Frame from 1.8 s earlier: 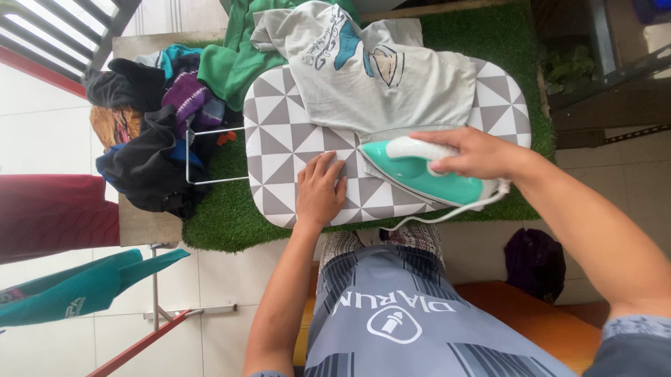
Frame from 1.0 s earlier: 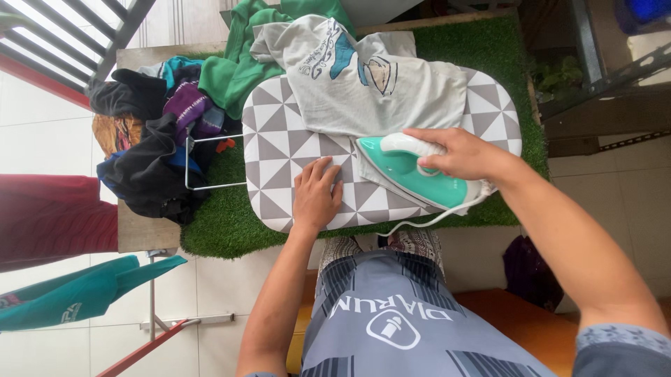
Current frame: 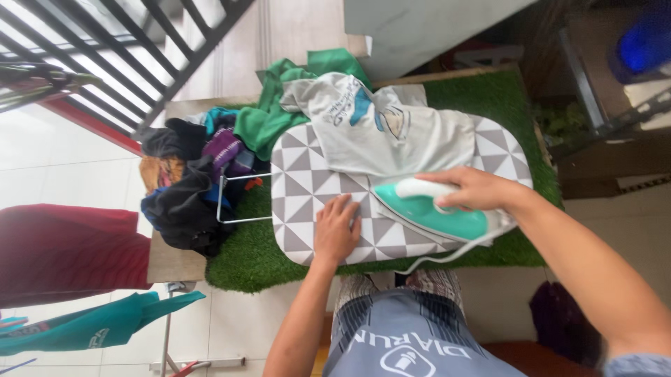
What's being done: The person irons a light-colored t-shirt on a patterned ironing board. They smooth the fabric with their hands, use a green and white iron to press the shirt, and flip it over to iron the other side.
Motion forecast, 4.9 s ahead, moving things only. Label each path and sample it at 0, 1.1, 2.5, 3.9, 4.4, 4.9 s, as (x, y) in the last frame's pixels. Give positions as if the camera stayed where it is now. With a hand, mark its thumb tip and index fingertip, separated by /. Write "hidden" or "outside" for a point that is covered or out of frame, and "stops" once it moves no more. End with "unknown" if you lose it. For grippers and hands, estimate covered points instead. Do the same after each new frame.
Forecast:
green and white iron: (438, 210) (417, 205) (433, 219) (439, 217) (448, 208) (454, 196)
right hand: (442, 203)/(416, 178) (417, 198)/(400, 174) (434, 216)/(413, 189) (440, 216)/(420, 192) (440, 207)/(421, 184) (449, 193)/(427, 172)

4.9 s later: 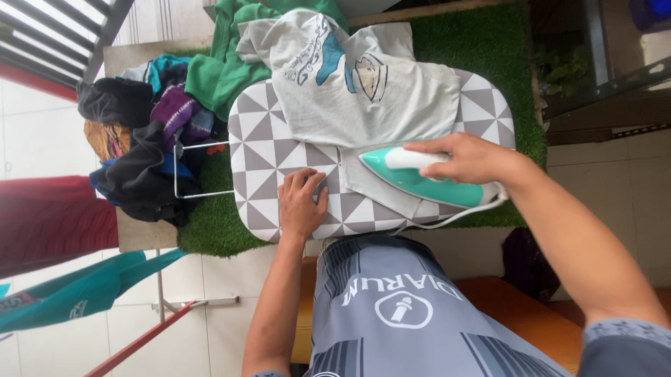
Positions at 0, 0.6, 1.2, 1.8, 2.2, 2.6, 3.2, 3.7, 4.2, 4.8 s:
green and white iron: (428, 176) (409, 172) (395, 175) (392, 177) (404, 188) (413, 205) (411, 210) (424, 217) (418, 213) (405, 217)
right hand: (421, 174)/(401, 147) (404, 171)/(384, 143) (389, 174)/(371, 147) (385, 176)/(366, 148) (395, 187)/(374, 155) (405, 204)/(383, 170) (403, 208)/(383, 174) (417, 216)/(393, 182) (408, 212)/(386, 176) (393, 211)/(378, 177)

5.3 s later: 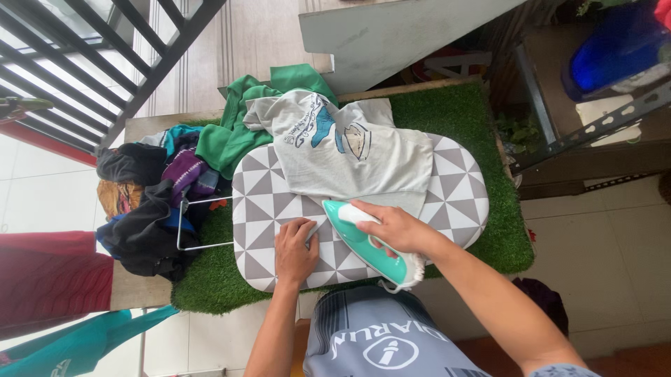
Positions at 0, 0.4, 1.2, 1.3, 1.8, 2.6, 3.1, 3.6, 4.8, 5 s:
green and white iron: (371, 242) (382, 246) (393, 238) (408, 239) (453, 242) (376, 231) (394, 223) (382, 232) (346, 249) (346, 246)
left hand: (313, 236)/(313, 223) (315, 236)/(314, 224) (314, 237)/(314, 224) (314, 236)/(314, 224) (312, 233)/(313, 221) (361, 254)/(379, 213) (390, 246)/(406, 195) (385, 243)/(392, 200) (343, 259)/(340, 217) (351, 261)/(340, 216)
right hand: (361, 227)/(351, 202) (367, 232)/(355, 209) (381, 228)/(366, 207) (397, 230)/(381, 208) (459, 224)/(459, 192) (401, 242)/(398, 218) (423, 152)/(433, 156) (426, 152)/(434, 157) (417, 158)/(430, 157) (416, 160)/(431, 157)

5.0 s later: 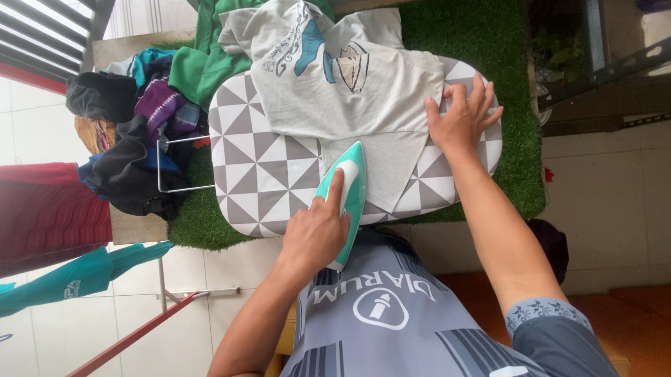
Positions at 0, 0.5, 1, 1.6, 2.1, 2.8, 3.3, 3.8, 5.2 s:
green and white iron: (341, 202) (333, 186) (343, 165) (341, 171) (357, 175) (337, 181) (344, 184) (372, 186) (152, 147)
left hand: (345, 218)/(335, 170) (323, 207)/(344, 157) (333, 171)/(374, 145) (334, 178)/(367, 153) (348, 180)/(382, 157) (332, 181)/(364, 157) (341, 188)/(378, 167) (365, 195)/(402, 178) (167, 169)/(139, 162)
right hand: (428, 102)/(445, 99) (428, 105)/(446, 101) (431, 105)/(444, 101) (405, 204)/(406, 176) (405, 212)/(404, 200) (406, 212)/(403, 203) (406, 214)/(405, 204) (407, 222)/(405, 211) (417, 219)/(418, 209)

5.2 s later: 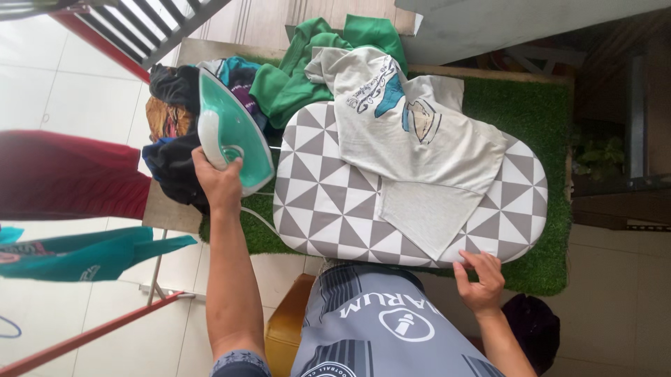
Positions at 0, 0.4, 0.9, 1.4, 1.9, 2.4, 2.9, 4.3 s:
green and white iron: (233, 134) (249, 136) (257, 141) stops
light grey printed t-shirt: (414, 139) (414, 139) (411, 137) (409, 134) (404, 128) (592, 154) (613, 57) (478, 147)
left hand: (240, 158)/(218, 145) (251, 157)/(231, 146) (256, 158)/(238, 144) (366, 227)/(364, 179) (427, 220)/(449, 204) (580, 278)/(611, 266) (463, 170)/(478, 156) (372, 191)/(375, 181)
right hand: (457, 262)/(461, 252) (441, 253)/(440, 240) (441, 236)/(442, 232) (413, 214)/(415, 211) (447, 185)/(453, 155) outside outside (426, 200)/(428, 191)

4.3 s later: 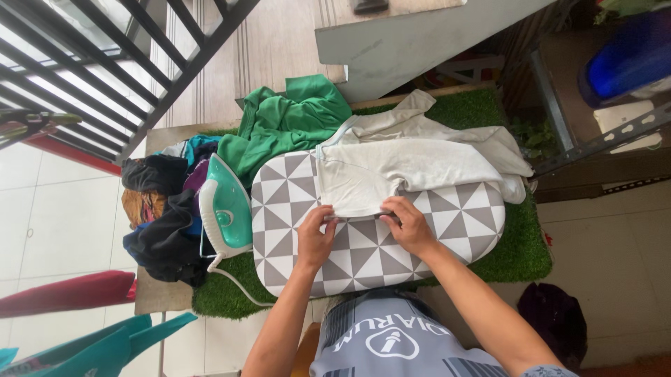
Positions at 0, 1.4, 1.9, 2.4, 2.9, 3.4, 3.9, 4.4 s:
green and white iron: (224, 207) (224, 207) (224, 207) (224, 207) (224, 207) (222, 196) (209, 169) (324, 214)
light grey printed t-shirt: (417, 157) (395, 160) (396, 160) (401, 154) stops
left hand: (333, 221)/(333, 210) (314, 254)/(323, 243) (341, 206)/(340, 185) (341, 219)/(326, 187) (223, 216)/(177, 192) (227, 205)/(221, 203) (215, 181)/(205, 179) (328, 210)/(337, 181)
right hand: (384, 216)/(383, 207) (379, 239)/(375, 234) (355, 210)/(352, 192) (352, 233)/(361, 196) (355, 231)/(363, 200) (359, 242)/(367, 215) (361, 240)/(368, 214) (369, 236)/(371, 219)

